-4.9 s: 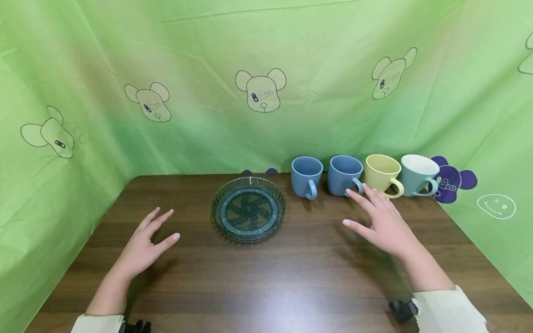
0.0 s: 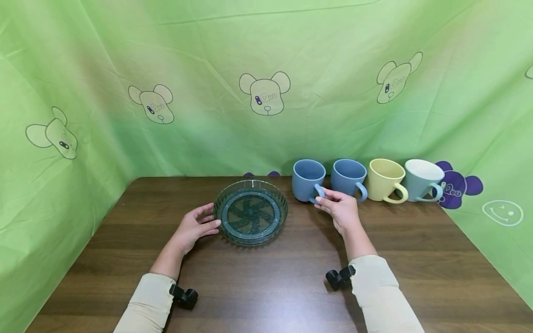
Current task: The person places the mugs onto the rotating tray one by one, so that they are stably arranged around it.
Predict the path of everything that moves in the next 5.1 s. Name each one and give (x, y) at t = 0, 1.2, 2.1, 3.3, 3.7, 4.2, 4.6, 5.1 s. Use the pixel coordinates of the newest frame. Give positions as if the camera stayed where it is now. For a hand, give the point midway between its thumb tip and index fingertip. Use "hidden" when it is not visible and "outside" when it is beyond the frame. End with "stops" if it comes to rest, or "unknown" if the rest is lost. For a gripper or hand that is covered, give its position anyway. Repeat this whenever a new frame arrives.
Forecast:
blue mug: (308, 180) (302, 173) (288, 170) (265, 176) (262, 182) stops
right hand: (330, 194) (326, 188) (316, 185) (296, 185) (293, 189) (297, 188) stops

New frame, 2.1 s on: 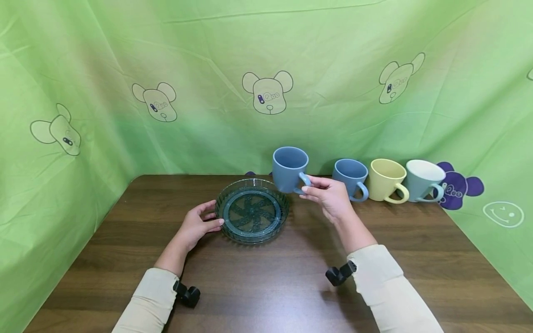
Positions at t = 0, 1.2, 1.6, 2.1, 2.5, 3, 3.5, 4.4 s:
blue mug: (290, 169) (266, 175) (264, 181) stops
right hand: (318, 184) (297, 184) (294, 188) (298, 187) (299, 187) (300, 187) (306, 186) (323, 191)

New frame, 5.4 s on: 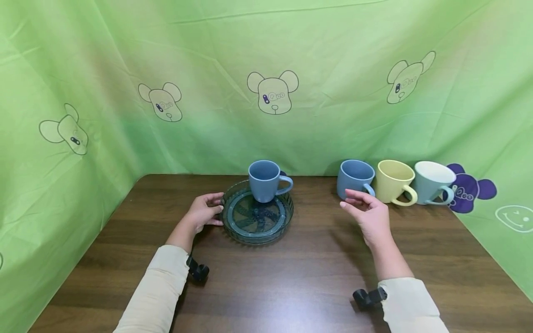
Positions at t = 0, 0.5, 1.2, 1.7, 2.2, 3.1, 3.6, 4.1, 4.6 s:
blue mug: (264, 180) (262, 180) (260, 180) (259, 181) (258, 181) (254, 180) stops
left hand: (238, 201) (238, 204) (237, 206) (237, 207) (237, 209) (238, 214) stops
right hand: (357, 197) (371, 196) (385, 195) (387, 195) (381, 195) stops

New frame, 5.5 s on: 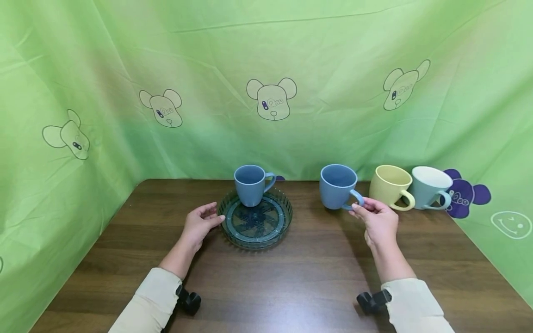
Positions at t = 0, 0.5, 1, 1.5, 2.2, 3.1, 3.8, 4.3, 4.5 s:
blue mug: (337, 186) (331, 187) (327, 188) (320, 188) (310, 187) (294, 186) (283, 186) (275, 190) (277, 193)
right hand: (369, 202) (365, 204) (361, 204) (354, 204) (344, 202) (329, 200) (315, 201) (308, 204) (306, 207)

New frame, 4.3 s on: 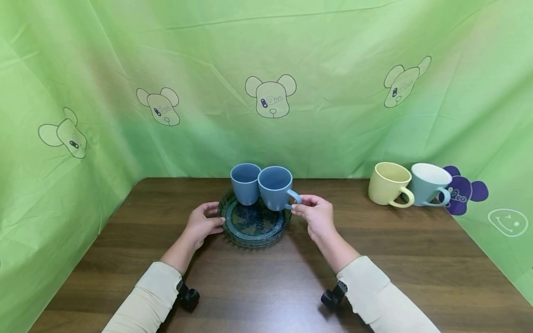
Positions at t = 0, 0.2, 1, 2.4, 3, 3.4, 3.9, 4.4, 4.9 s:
left hand: (236, 211) (237, 211) (236, 213) (237, 199) (238, 198) (237, 201) (237, 202) stops
right hand: (308, 202) (305, 206) (306, 204) (319, 205) (329, 206) (340, 205) (355, 206) (366, 206) (378, 205)

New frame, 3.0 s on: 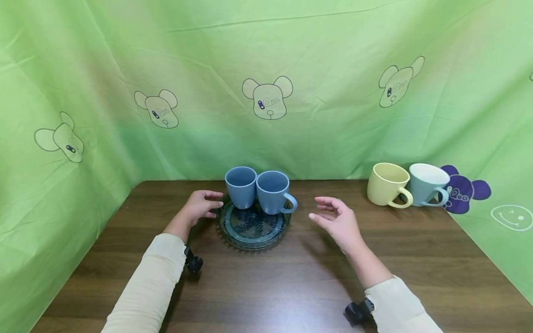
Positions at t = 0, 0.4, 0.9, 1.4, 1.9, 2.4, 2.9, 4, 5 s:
blue mug: (241, 187) (240, 187) (238, 188) (237, 189) (236, 190) (235, 191) (235, 192) (233, 193) (231, 195)
blue mug: (272, 191) (272, 191) (271, 190) (270, 189) (268, 189) (268, 189) (266, 189) (264, 188) (261, 186)
left hand: (237, 200) (236, 203) (235, 205) (234, 206) (234, 209) (233, 210) (233, 212) (233, 215) (234, 217)
right hand: (327, 207) (339, 206) (353, 207) (365, 206) (377, 205) (389, 201) (400, 201) (417, 201) (420, 194)

